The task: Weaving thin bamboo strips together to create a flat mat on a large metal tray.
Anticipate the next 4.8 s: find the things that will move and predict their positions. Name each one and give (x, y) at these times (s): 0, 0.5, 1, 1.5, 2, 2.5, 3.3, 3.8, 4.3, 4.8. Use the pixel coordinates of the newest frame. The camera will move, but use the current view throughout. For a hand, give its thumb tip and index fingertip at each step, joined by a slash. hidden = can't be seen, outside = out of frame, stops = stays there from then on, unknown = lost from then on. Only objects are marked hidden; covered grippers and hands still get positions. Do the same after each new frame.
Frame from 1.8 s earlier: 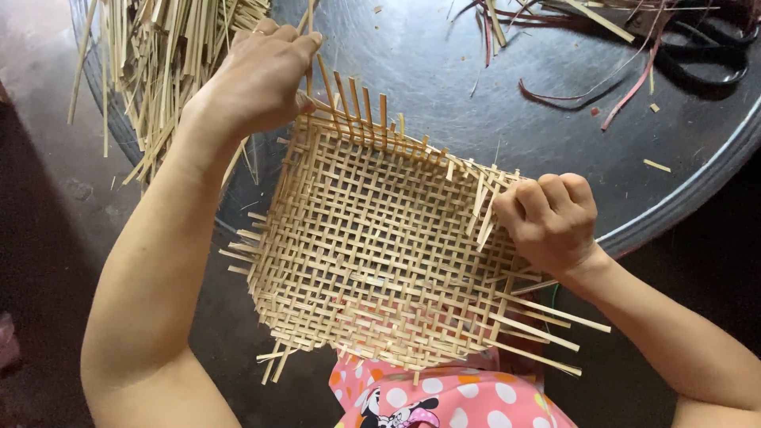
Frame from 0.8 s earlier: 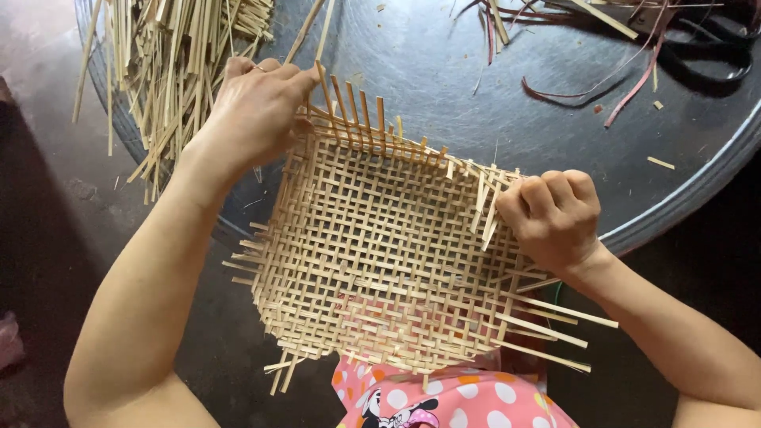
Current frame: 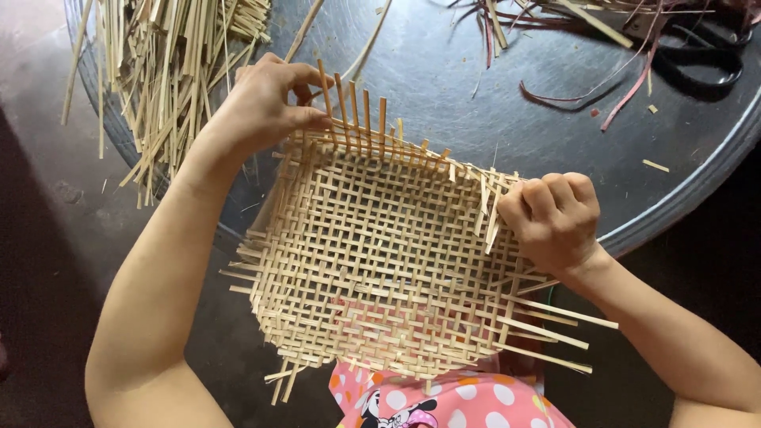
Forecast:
woven bamboo mat: (388, 252) (388, 251) (390, 252) (399, 249) (404, 246) (405, 254) (407, 254) (410, 252) (408, 254) (408, 258)
thin bamboo weaving strip: (372, 38) (462, 81) (478, 151) (478, 132) (463, 125) (429, 124) (417, 111) (413, 91) (324, 83) (326, 88)
left hand: (331, 122)/(329, 84) (331, 131)/(331, 113) (336, 121)/(329, 118) (337, 116)/(336, 117) (333, 118)/(336, 116) (340, 118)/(337, 116) (327, 108)/(332, 103) (330, 112)/(332, 112) stops
right hand: (538, 189)/(519, 202) (535, 189)/(520, 201) (535, 185)/(521, 199) (517, 176)/(544, 194) (644, 137)/(709, 70) (475, 119)/(478, 131) (489, 118)/(479, 128) (460, 77)/(464, 98) (348, 8)/(347, 35) (327, 7)/(314, 16)

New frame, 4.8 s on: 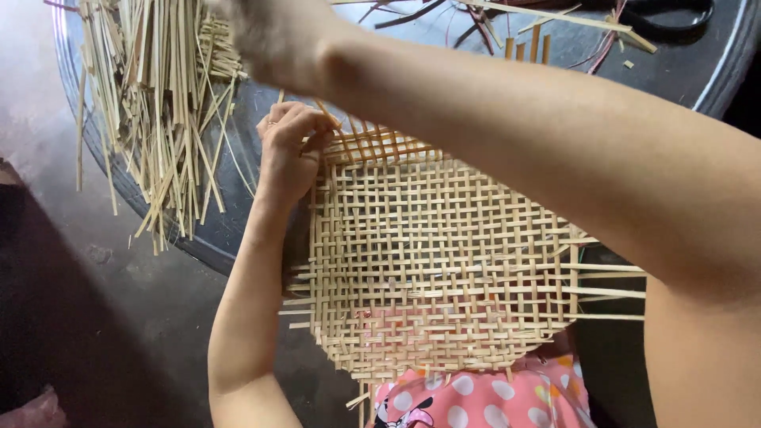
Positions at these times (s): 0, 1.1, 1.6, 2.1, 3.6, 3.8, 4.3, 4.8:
thin bamboo weaving strip: (323, 111) (454, 59) (457, 112) (442, 127) (463, 116) (471, 121) (471, 93) (460, 110)
left hand: (327, 134)/(331, 133) (326, 131)/(337, 128) (309, 107)/(322, 102) (357, 128)/(370, 115) (358, 102)/(365, 101) (360, 105)/(373, 101) (334, 97)/(339, 85) (362, 141)/(355, 113)
right hand: (306, 37)/(296, 49) (428, 82)/(436, 94) (450, 117)/(457, 131) (443, 120)/(443, 133) (368, 133)/(357, 123) (393, 137)/(375, 112) (415, 103)/(403, 106) (405, 112)/(393, 109)

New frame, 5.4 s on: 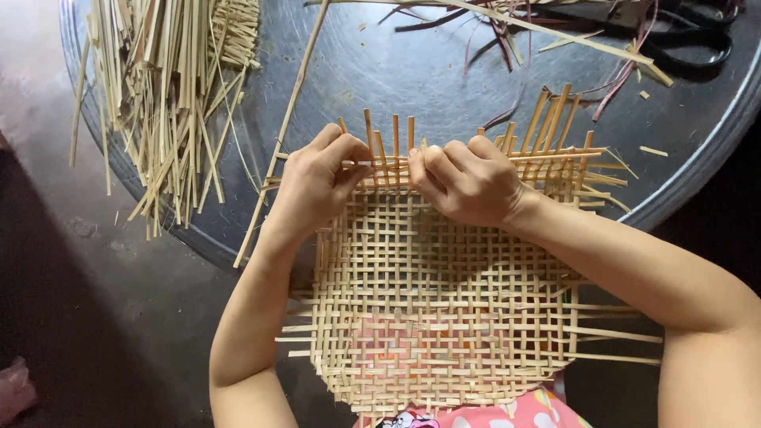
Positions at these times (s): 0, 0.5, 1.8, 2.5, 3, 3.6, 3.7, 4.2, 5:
woven bamboo mat: (447, 283) (444, 285) (441, 287) (446, 286) (441, 285) (432, 279) (431, 280) (439, 285) (438, 293)
left hand: (371, 170)/(368, 163) (367, 163)/(367, 166) (374, 148)/(372, 109) (366, 140)/(372, 130) (314, 120)/(324, 114) (378, 152)/(387, 154) (397, 154)/(404, 160) (401, 197)/(395, 167) (419, 214)/(413, 170)
right hand: (418, 165)/(415, 156) (421, 167)/(417, 160) (415, 169)/(413, 170) (419, 171)/(415, 170) (421, 166)/(413, 163) (430, 151)/(424, 154) (425, 154)/(424, 155) (435, 160)/(436, 159) (442, 173)/(439, 169)

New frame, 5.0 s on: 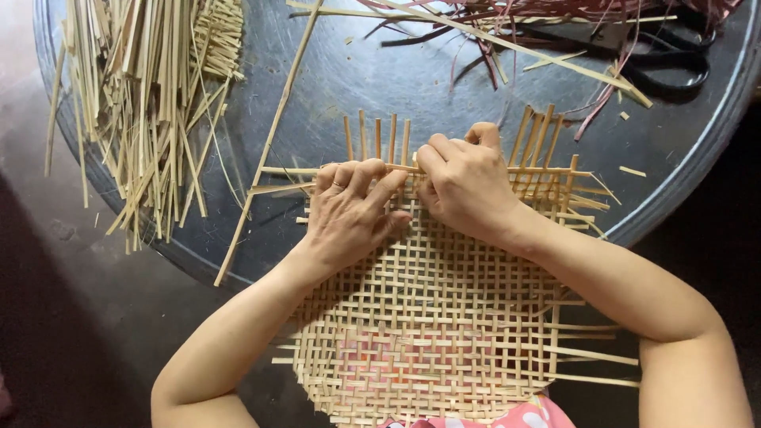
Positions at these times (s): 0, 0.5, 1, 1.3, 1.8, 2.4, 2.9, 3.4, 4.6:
thin bamboo weaving strip: (464, 170) (465, 169) (477, 177) (434, 195) (438, 160) (443, 115) (480, 111) (494, 142) (478, 156)
left hand: (412, 217)/(406, 173) (374, 165)/(389, 157) (409, 167)/(410, 158) (400, 165)/(400, 165) (383, 164)/(387, 159) (390, 149)/(393, 147) (393, 162)/(398, 157) (397, 154)/(401, 150) (390, 157)/(399, 118)
right hand: (436, 177)/(432, 173) (435, 168)/(429, 165) (441, 230)/(441, 220) (444, 174)/(437, 164) (401, 126)/(403, 130) (389, 173)/(391, 168) (424, 137)/(430, 141) (429, 148)/(432, 164) (429, 171)/(434, 160)

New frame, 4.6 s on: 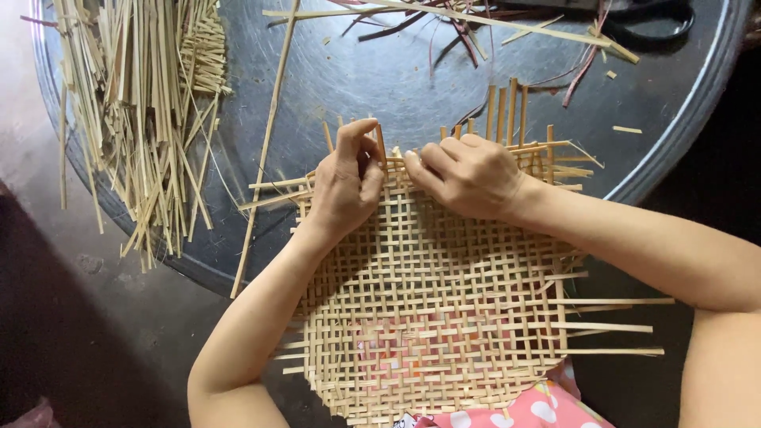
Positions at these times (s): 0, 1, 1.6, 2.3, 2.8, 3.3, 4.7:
thin bamboo weaving strip: (458, 151) (438, 163) (442, 168) (441, 164) (445, 158) (456, 170) (453, 180)
left hand: (372, 163)/(373, 124) (344, 184)/(343, 161) (376, 187)/(362, 166) (352, 173)/(360, 170) (364, 169)/(377, 169) (399, 167)/(399, 169) (387, 165)/(399, 172)
right hand: (410, 172)/(415, 161) (414, 172)/(405, 160) (420, 174)/(410, 167) (430, 163)/(418, 158) (444, 162)/(440, 160) (501, 143)/(494, 136) (399, 152)/(400, 161)

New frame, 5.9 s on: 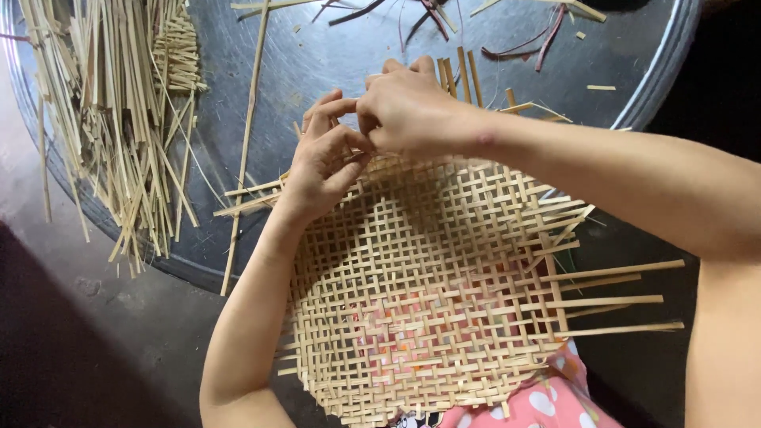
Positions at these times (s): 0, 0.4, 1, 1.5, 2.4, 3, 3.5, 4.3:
woven bamboo mat: (421, 277) (423, 279) (423, 277) (424, 276) (415, 278) (401, 278) stops
thin bamboo weaving strip: hidden (415, 168) (416, 154) (418, 159) (404, 136) (367, 134) (378, 145) (386, 144)
left hand: (365, 158)/(369, 154) (363, 157)/(367, 153) (365, 157)/(370, 154) (365, 153)/(370, 153) (361, 146)/(362, 142) (361, 148)/(368, 148) (377, 154)/(370, 148) (375, 141)/(375, 139)
right hand: (373, 129)/(373, 151) (371, 131)/(372, 149) (361, 147)/(372, 154) (360, 148)/(375, 153) (380, 153)/(385, 161) (365, 136)/(370, 138) (391, 135)/(386, 143) (402, 146)/(393, 144)

